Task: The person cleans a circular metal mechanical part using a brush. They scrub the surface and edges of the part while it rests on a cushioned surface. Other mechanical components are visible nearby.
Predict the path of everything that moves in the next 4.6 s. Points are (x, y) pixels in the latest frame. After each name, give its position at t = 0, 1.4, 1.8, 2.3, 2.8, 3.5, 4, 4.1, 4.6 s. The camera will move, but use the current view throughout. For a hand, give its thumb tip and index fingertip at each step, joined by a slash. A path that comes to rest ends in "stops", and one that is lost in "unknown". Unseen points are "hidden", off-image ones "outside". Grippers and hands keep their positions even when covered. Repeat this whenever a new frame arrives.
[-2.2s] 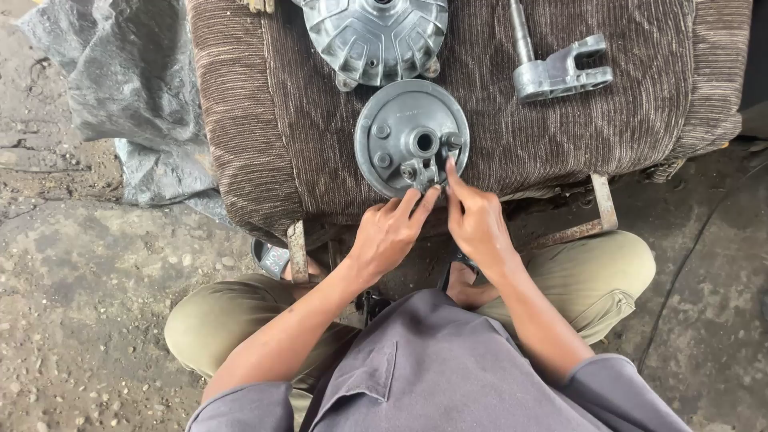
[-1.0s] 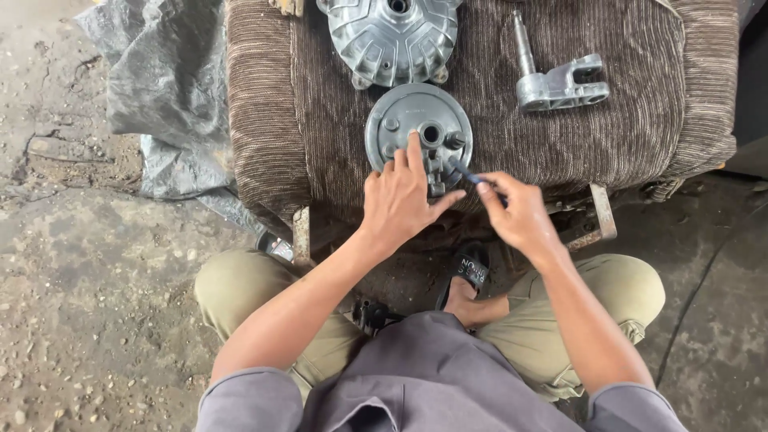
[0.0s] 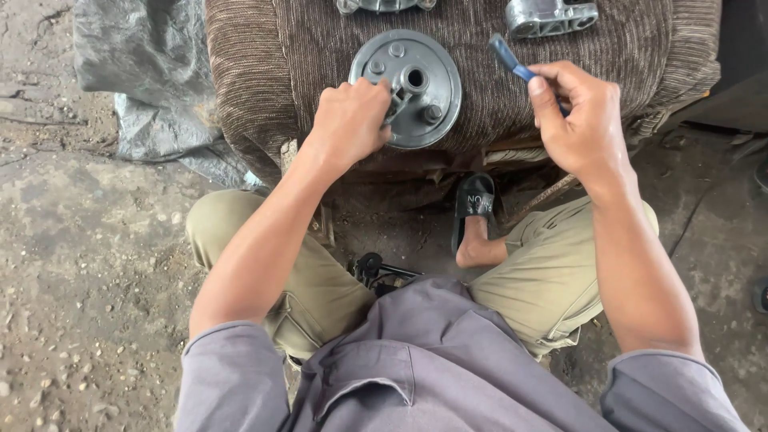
small blue brush: (518, 68) (429, 138) (456, 94) (436, 136) (450, 106) (437, 134) (445, 124) (446, 111) (426, 143)
left hand: (380, 127)/(373, 99) (356, 91)/(348, 54) (342, 98)/(336, 62) (338, 93)/(340, 61) (345, 83)/(352, 50) (345, 82)/(350, 52) (345, 84)/(351, 57) stops
right hand: (529, 83)/(523, 76) (443, 134)/(456, 141) (471, 109)/(483, 115) (456, 141)/(464, 145) (464, 107)/(476, 124) (439, 130)/(463, 151) (455, 109)/(468, 132) (457, 108)/(475, 133) (432, 138)/(440, 139)

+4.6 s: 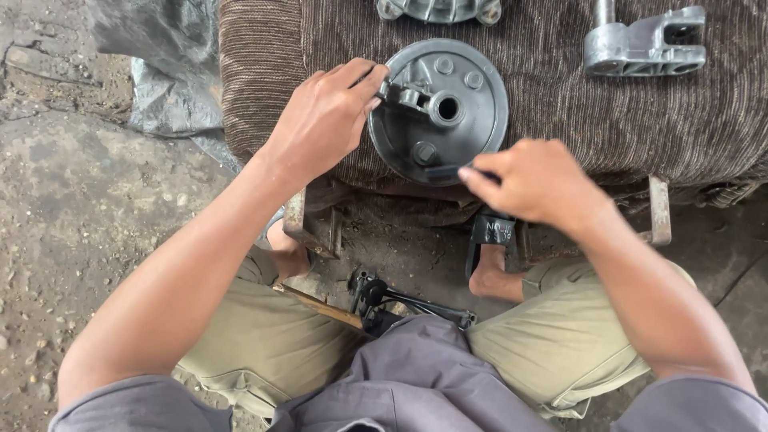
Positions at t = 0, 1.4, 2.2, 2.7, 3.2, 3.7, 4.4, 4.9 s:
small blue brush: (458, 173) (486, 162) (473, 163) (467, 165) (505, 142) (529, 122) (489, 86) (484, 72)
left hand: (369, 98)/(381, 68) (403, 129)/(374, 108) (397, 139)/(372, 120) (396, 140)/(374, 114) (401, 141)/(374, 118) (400, 140)/(371, 122) (394, 143)/(377, 129) (394, 143)/(384, 129)
right hand: (467, 171)/(476, 168) (489, 161)/(497, 157) (485, 162)/(486, 169) (476, 165)/(481, 171) (512, 140)/(517, 149) (539, 119)/(557, 154) (506, 109)/(491, 91) (495, 99)/(485, 81)

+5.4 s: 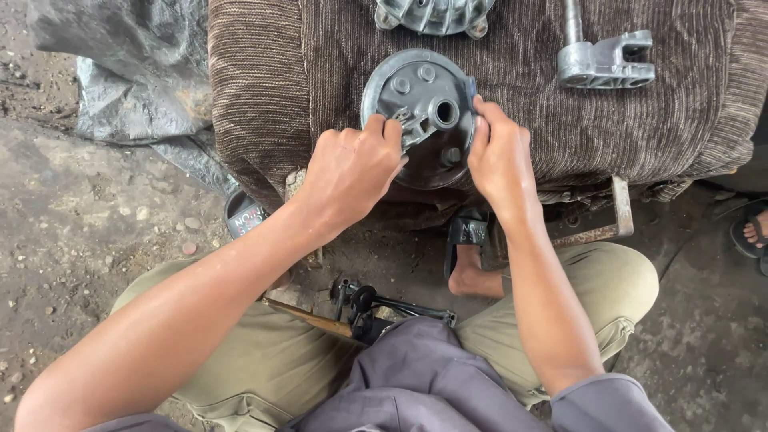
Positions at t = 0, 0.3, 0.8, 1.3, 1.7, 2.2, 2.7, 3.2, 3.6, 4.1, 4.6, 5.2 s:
small blue brush: (474, 97) (473, 158) (471, 158) (475, 141) (473, 106) (474, 139) (471, 89) (478, 119) (480, 139) (458, 74) (475, 101) (479, 144)
right hand: (484, 121)/(471, 104) (482, 174)/(474, 154) (482, 179)/(472, 159) (483, 164)/(472, 143) (478, 135)/(470, 109) (477, 159)/(469, 136) (481, 113)/(470, 93) (484, 138)/(475, 120) (486, 155)/(476, 136) (470, 95)/(456, 80) (484, 119)/(472, 104) (490, 156)/(479, 149)

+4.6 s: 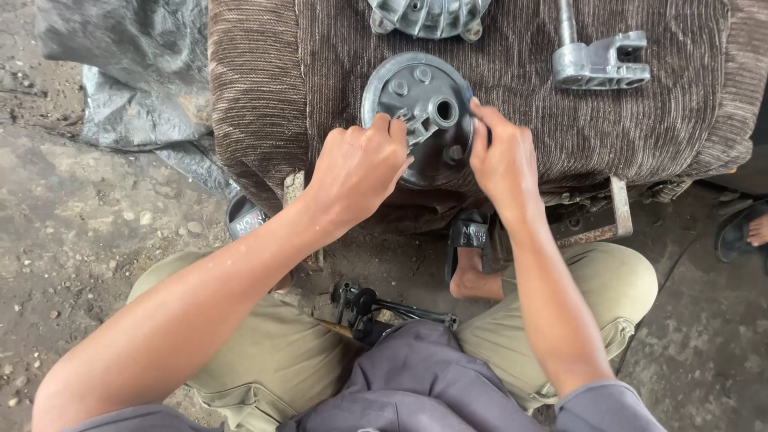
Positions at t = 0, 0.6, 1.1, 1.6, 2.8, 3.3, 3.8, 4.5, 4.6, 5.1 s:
round metal brake backing plate: (419, 119) (422, 120) (431, 128) (432, 124) (435, 123) (435, 127) (434, 126) stops
small blue brush: (473, 106) (477, 147) (477, 139) (471, 147) (486, 144) (487, 144) (480, 181) (491, 150) (475, 168) (468, 152)
left hand: (393, 154)/(386, 138) (393, 160)/(385, 139) (381, 145)/(374, 128) (377, 123)/(379, 95) (386, 110)/(386, 85) (386, 114)/(386, 86) (385, 115)/(384, 88) (383, 110)/(382, 87) (384, 113)/(382, 88) (382, 108)/(383, 77)
right hand: (482, 123)/(469, 109) (488, 159)/(477, 152) (500, 153)/(486, 154) (482, 155)/(478, 160) (496, 151)/(502, 172) (502, 154)/(497, 158) (500, 196)/(490, 187) (509, 166)/(501, 148) (486, 178)/(484, 182) (483, 162)/(476, 159)

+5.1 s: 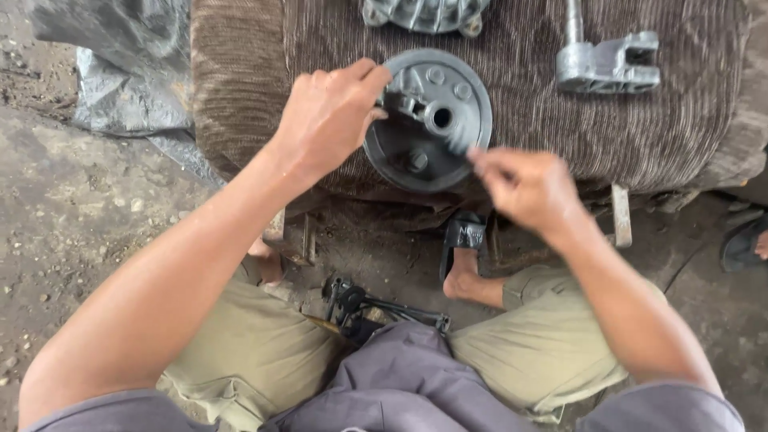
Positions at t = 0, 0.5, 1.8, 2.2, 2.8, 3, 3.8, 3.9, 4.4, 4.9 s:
small blue brush: (468, 151) (453, 173) (497, 121) (495, 110) (496, 147) (498, 113) (490, 155) (503, 117) (502, 115) (499, 128)
left hand: (379, 102)/(381, 70) (381, 106)/(383, 76) (384, 106)/(383, 81) (391, 102)/(384, 84) (388, 105)/(391, 88) (393, 109)/(391, 87) (391, 108)/(390, 86) (394, 107)/(391, 85) (392, 106)/(389, 88) (394, 109)/(389, 92)
right hand: (483, 162)/(476, 158) (469, 190)/(460, 179) (504, 141)/(499, 118) (502, 129)/(497, 108) (502, 168)/(491, 152) (501, 135)/(494, 120) (495, 174)/(487, 158) (503, 135)/(497, 119) (502, 138)/(497, 123) (500, 148)/(497, 130)

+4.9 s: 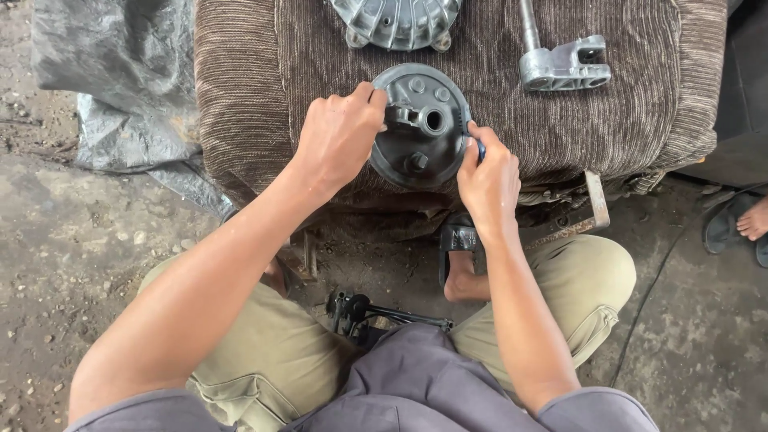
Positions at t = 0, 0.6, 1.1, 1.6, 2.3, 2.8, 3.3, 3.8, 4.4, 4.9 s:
small blue brush: (470, 130) (463, 119) (452, 159) (422, 146) (446, 171) (462, 140) (451, 144) (435, 172) (437, 168) (461, 135)
left hand: (375, 122)/(369, 107) (370, 115)/(367, 105) (370, 115)/(368, 109) (372, 114)/(369, 109) (371, 118)/(370, 96) (366, 126)/(361, 96) stops
right hand: (473, 147)/(469, 132) (466, 134)/(464, 116) (454, 175)/(451, 156) (443, 163)/(429, 148) (460, 184)/(456, 183) (474, 148)/(470, 151) (466, 153)/(458, 157) (450, 182)/(445, 183) (450, 179)/(445, 180) (475, 146)/(470, 147)

